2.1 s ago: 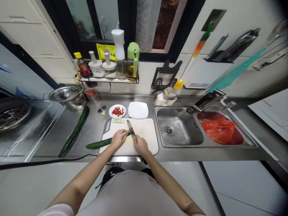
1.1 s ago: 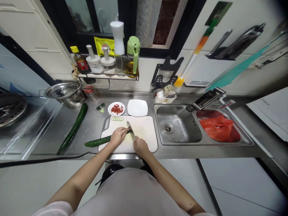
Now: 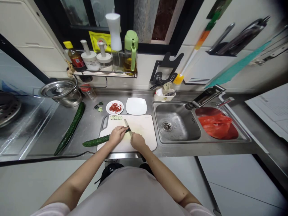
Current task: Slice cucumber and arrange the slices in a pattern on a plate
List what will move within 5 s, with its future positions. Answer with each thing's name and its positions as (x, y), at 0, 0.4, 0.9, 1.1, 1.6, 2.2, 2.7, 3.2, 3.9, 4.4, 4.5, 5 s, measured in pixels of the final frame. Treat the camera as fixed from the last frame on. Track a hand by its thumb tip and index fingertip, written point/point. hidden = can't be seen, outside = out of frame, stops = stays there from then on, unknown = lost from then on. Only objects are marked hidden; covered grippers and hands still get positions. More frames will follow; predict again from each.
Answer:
right hand: (133, 138)/(132, 136) (134, 139)/(133, 138) (133, 139)/(132, 138) (133, 139)/(132, 137) (132, 137)/(131, 135) (133, 138)/(132, 137) (135, 140)/(133, 139) (131, 134)/(130, 133) (131, 132)/(130, 131) (134, 137)/(133, 137) (135, 138)/(133, 137) (139, 137)/(137, 136)

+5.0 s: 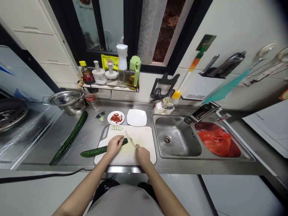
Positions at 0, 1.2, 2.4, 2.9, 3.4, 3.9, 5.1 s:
kitchen knife with black handle: (133, 142) (137, 148) (139, 146) (139, 146) (139, 145) (139, 145) (135, 140)
thin cucumber slice: (131, 140) (130, 140) (122, 128) stops
left hand: (123, 139)/(125, 137) (130, 140)/(131, 138) (120, 129)/(121, 127) (120, 128)/(120, 127) (121, 129)/(121, 128) (122, 129)/(121, 129) (125, 140)/(126, 138)
right hand: (138, 149)/(136, 148) (139, 152)/(139, 144) (145, 153)/(144, 145) (145, 153)/(145, 146) (145, 153)/(145, 146) (145, 152)/(145, 146) (137, 147)/(136, 146)

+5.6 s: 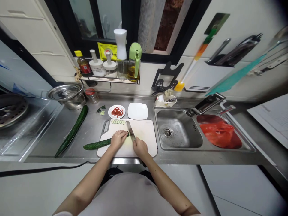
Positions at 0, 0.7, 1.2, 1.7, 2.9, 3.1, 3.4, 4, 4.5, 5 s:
kitchen knife with black handle: (132, 133) (131, 134) (131, 137) (132, 138) (132, 139) (132, 140) (131, 138) (131, 138) (131, 140) (132, 141)
right hand: (135, 141)/(135, 140) (135, 142)/(134, 141) (136, 147)/(135, 145) (137, 148)/(135, 147) (137, 149)/(135, 148) (136, 148)/(135, 147) (136, 148)/(134, 147) (135, 148)/(133, 146) (136, 150)/(134, 148) (137, 150)/(135, 149)

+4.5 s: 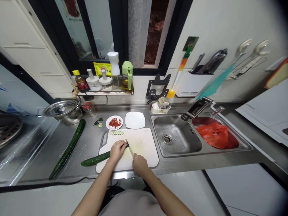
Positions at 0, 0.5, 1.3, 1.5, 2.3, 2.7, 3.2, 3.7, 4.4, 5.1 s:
kitchen knife with black handle: (130, 150) (132, 151) (132, 148) (133, 149) (135, 148) (136, 149) (139, 151) (141, 148) stops
thin cucumber slice: hidden hidden (129, 143) (130, 143) (129, 141) (128, 142) (130, 143) (123, 133) stops
left hand: (126, 144)/(127, 144) (126, 144)/(127, 144) (126, 144)/(127, 144) (126, 144)/(127, 144) (121, 143)/(122, 142) (127, 143)/(127, 139) (129, 143)/(129, 142) (121, 134)/(121, 132) (123, 132)/(123, 132) (123, 133)/(124, 132)
right hand: (136, 161)/(134, 159) (137, 161)/(135, 160) (134, 152)/(133, 152) (134, 153)/(132, 153) (141, 155)/(140, 148) (141, 157)/(140, 147) (143, 158)/(142, 149) (148, 156)/(147, 148) (146, 155)/(145, 147) (145, 153)/(145, 147)

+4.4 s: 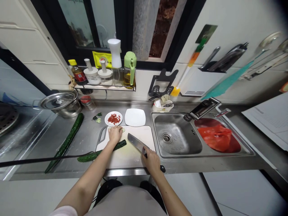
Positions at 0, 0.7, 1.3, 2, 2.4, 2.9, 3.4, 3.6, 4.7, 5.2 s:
kitchen knife with black handle: (139, 145) (138, 145) (139, 145) (138, 146) (137, 146) (134, 143) (128, 142) (128, 142) (129, 147) (128, 145)
left hand: (122, 129)/(122, 129) (122, 130)/(123, 129) (120, 130)/(120, 127) (117, 143)/(119, 141) (121, 142)/(122, 141) (124, 143)/(125, 141) stops
right hand: (145, 154)/(144, 146) (144, 153)/(144, 146) (144, 154)/(144, 147) (142, 154)/(142, 148) (143, 153)/(142, 151) (137, 150)/(137, 150) (132, 151)/(131, 151) (131, 151)/(131, 151) (134, 157)/(133, 157) (132, 154)/(131, 153)

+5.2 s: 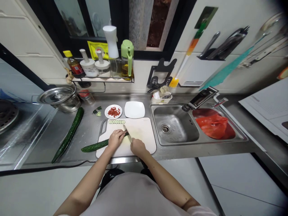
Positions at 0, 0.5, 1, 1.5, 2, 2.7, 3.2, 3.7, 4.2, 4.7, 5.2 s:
kitchen knife with black handle: (129, 136) (130, 137) (127, 134) (128, 136) (128, 137) (127, 134) (128, 136) (130, 138) (134, 137) (135, 139) (135, 140)
left hand: (125, 134)/(127, 133) (125, 133)/(127, 133) (124, 134)/(126, 133) (124, 134)/(126, 133) (124, 133)/(126, 132) (124, 133)/(126, 133) (124, 133)/(126, 133) (125, 133)/(126, 133) (122, 128)/(122, 127) (128, 132)/(128, 130) (129, 134)/(129, 132)
right hand: (133, 144)/(132, 143) (134, 146)/(133, 145) (132, 143)/(130, 141) (132, 144)/(131, 142) (133, 145)/(132, 144) (130, 141)/(129, 139) (133, 146)/(132, 144) (135, 145)/(134, 145) (139, 143)/(140, 142) (139, 145)/(139, 137) (139, 145)/(138, 138)

